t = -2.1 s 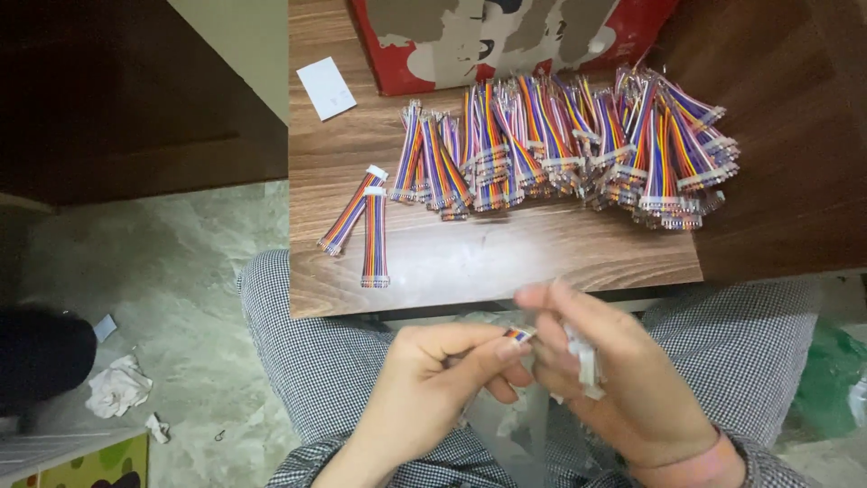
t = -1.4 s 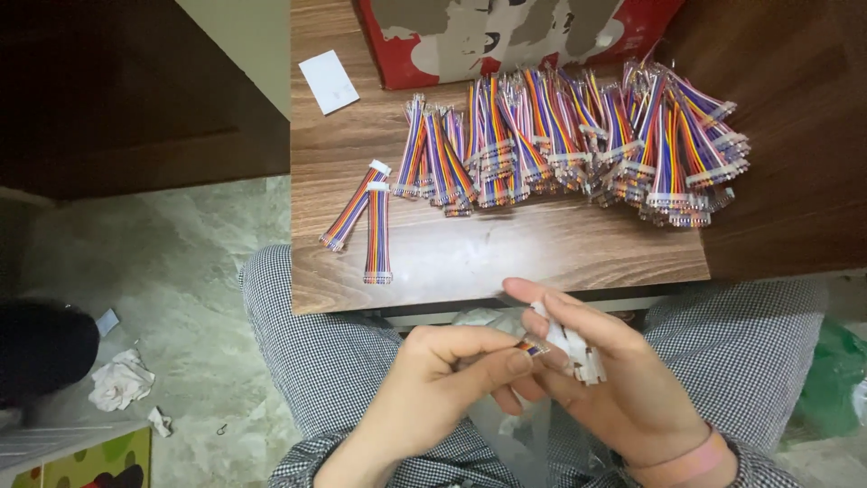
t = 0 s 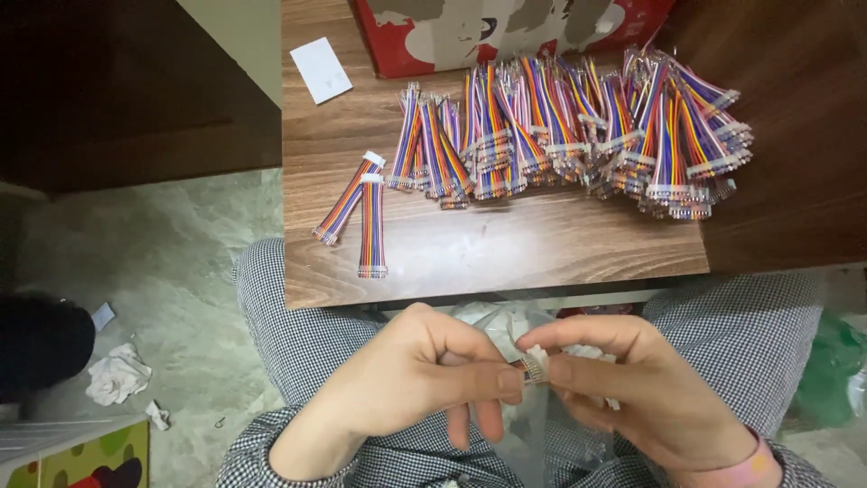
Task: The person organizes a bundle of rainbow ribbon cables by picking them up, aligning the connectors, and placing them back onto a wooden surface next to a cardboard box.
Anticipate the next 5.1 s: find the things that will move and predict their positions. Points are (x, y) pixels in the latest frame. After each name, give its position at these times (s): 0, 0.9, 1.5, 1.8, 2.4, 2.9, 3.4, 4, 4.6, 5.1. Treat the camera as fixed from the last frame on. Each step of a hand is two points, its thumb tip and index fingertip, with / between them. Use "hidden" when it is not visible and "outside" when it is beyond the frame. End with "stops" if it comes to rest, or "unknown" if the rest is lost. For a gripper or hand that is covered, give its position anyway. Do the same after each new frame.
rainbow ribbon cable: (499, 375) (495, 369) (485, 352) (481, 351) (474, 350) (481, 354) (478, 359) (473, 353) (484, 335) (431, 292)
handful of white plastic connectors: (591, 366) (588, 359) (583, 347) (573, 345) (566, 350) (571, 347) (569, 346) (564, 353) (564, 340) (596, 339)
left hand: (512, 384)/(516, 402) (504, 375)/(504, 393) (507, 362)/(505, 380) (500, 359)/(497, 380) (487, 359)/(470, 386) (488, 367)/(492, 388) (482, 363)/(474, 378) (484, 357)/(476, 378) (486, 340)/(484, 361) (401, 190)/(375, 165)
right hand: (555, 365)/(524, 341) (548, 368)/(523, 343) (533, 358)/(521, 334) (526, 360)/(508, 340) (520, 359)/(509, 341) (523, 357)/(510, 340) (524, 359)/(511, 340) (519, 364)/(504, 340) (526, 342)/(511, 322) (563, 300)/(539, 289)

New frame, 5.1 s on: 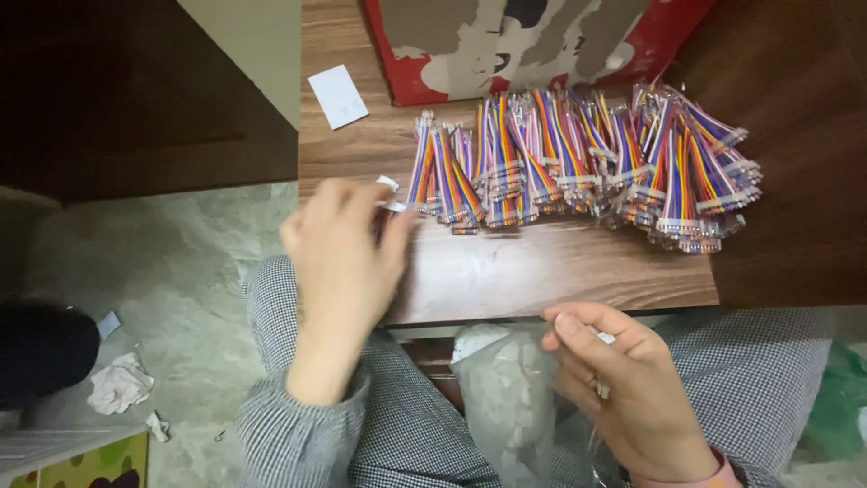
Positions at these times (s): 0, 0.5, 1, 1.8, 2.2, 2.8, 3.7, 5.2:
rainbow ribbon cable: (441, 312) (386, 264) stops
rainbow ribbon cable: (420, 163) (395, 135) (514, 233) (507, 358) (531, 434) (505, 398) (508, 431) (475, 423)
handful of white plastic connectors: (603, 363) (577, 368) (563, 382) hidden hidden (591, 363) (578, 372) (597, 385)
left hand: (413, 213)/(389, 188) (376, 135)/(372, 133) (457, 267)/(469, 254) (523, 345)/(550, 338) (568, 424)/(576, 441) (524, 365)/(542, 379) (547, 429)/(554, 444) (524, 408)/(521, 433)
right hand: (570, 323)/(546, 312) (539, 325)/(504, 320) (532, 313)/(495, 273) (531, 436)/(502, 423) (571, 363)/(534, 371) (593, 334)/(539, 296) (545, 371)/(516, 354) (557, 397)/(532, 373)

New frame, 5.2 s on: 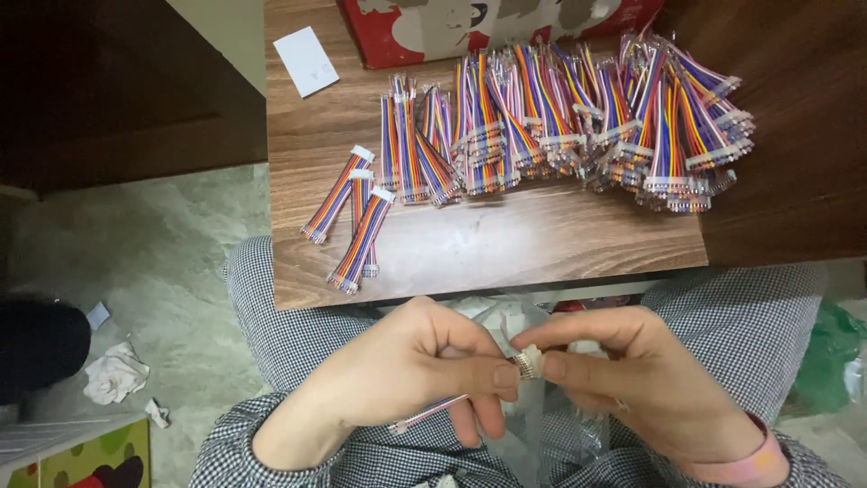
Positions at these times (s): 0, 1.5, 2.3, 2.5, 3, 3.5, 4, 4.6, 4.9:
rainbow ribbon cable: (461, 397) (480, 349) (481, 346) (480, 334) (337, 196) hidden hidden (358, 200) (358, 200)
handful of white plastic connectors: (587, 354) (569, 345) (562, 354) (566, 335) (599, 364) (590, 371) (588, 373) (591, 379) (596, 379)
left hand: (508, 379)/(506, 405) (494, 359)/(486, 390) (483, 355)/(472, 378) (491, 344)/(493, 374) (350, 190)/(326, 169) (383, 142)/(375, 152) (445, 157)/(418, 133) (576, 154)/(566, 106) (599, 141)/(573, 104)
right hand: (546, 367)/(521, 345) (525, 353)/(512, 334) (519, 361)/(506, 329) (520, 346)/(507, 324) (561, 296)/(529, 288) (548, 303)/(515, 297) (544, 304)/(511, 300) (546, 311)/(512, 305) (550, 308)/(515, 306)

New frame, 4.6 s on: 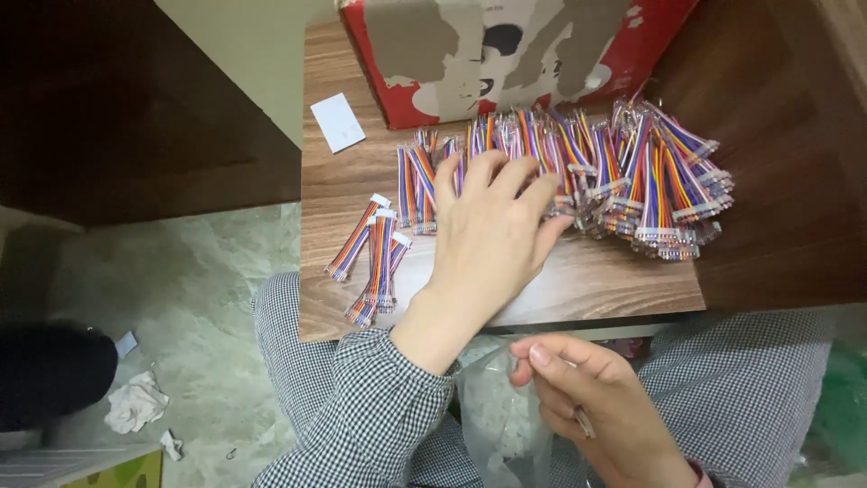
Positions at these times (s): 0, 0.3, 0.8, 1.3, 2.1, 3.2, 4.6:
rainbow ribbon cable: hidden hidden (551, 149) (569, 232) (510, 302) (522, 392) (472, 305)
handful of white plastic connectors: (584, 422) (588, 421) (620, 406) (619, 369) (600, 355) hidden (596, 325)
left hand: (564, 219)/(554, 179) (582, 209)/(559, 180) (537, 161)/(541, 132) (534, 310)/(526, 253) (528, 306)/(545, 334) (548, 363)/(566, 387) (486, 306)/(507, 315)
right hand: (542, 355)/(512, 348) (545, 353)/(514, 350) (573, 334)/(537, 324) (564, 295)/(531, 298) (551, 360)/(537, 366) (572, 312)/(526, 343) (593, 289)/(550, 262)

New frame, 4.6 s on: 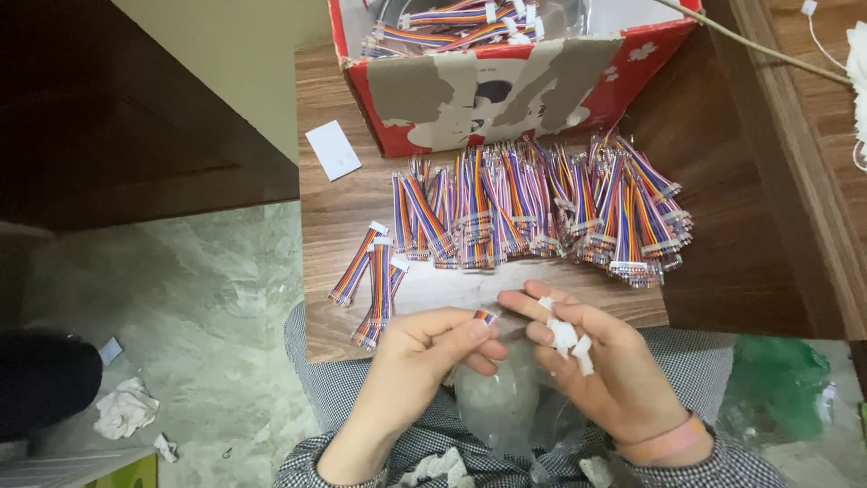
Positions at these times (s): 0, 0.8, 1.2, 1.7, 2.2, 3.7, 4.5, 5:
rainbow ribbon cable: (467, 329) (495, 362) (498, 369) (498, 368) (492, 366) (496, 369) (484, 363) (476, 347)
handful of white plastic connectors: (568, 340) (572, 351) (578, 352) (580, 352) (578, 354) (574, 357) (574, 366) (569, 350)
left hand: (479, 331)/(496, 336) (517, 373)/(528, 382) (508, 376)/(507, 399) (507, 374)/(503, 400) (503, 378)/(496, 399) (492, 364)/(491, 388) (492, 369)/(475, 396) (497, 354)/(494, 384)
right hand: (566, 311)/(530, 285) (545, 362)/(520, 344) (551, 358)/(527, 347) (549, 363)/(528, 350) (543, 365)/(520, 352) (530, 366)/(515, 353) (523, 370)/(512, 357) (523, 351)/(507, 344)

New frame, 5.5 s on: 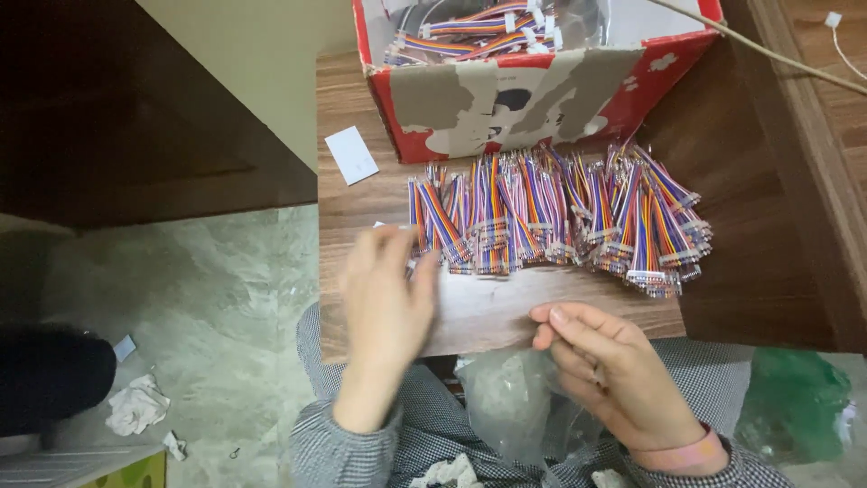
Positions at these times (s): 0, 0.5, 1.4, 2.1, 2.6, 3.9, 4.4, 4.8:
rainbow ribbon cable: (443, 306) (402, 270) stops
rainbow ribbon cable: hidden (535, 247) (520, 307) (502, 364) (516, 416) (503, 378) (497, 379) (496, 378)
handful of white plastic connectors: (597, 371) (588, 353) (582, 365) (584, 363) (586, 361) hidden (591, 392) (579, 365)
left hand: (434, 259)/(418, 230) (513, 264)/(502, 279) (532, 348)/(559, 347) (488, 323)/(518, 315) (535, 384)/(552, 397) (513, 391)/(528, 391) (504, 389)/(510, 405) (507, 383)/(507, 402)
right hand: (563, 317)/(530, 314) (570, 303)/(531, 282) (545, 361)/(531, 365) (551, 376)/(527, 365) (529, 368)/(521, 369) (531, 351)/(507, 350) (550, 361)/(519, 348) (550, 367)/(524, 351)

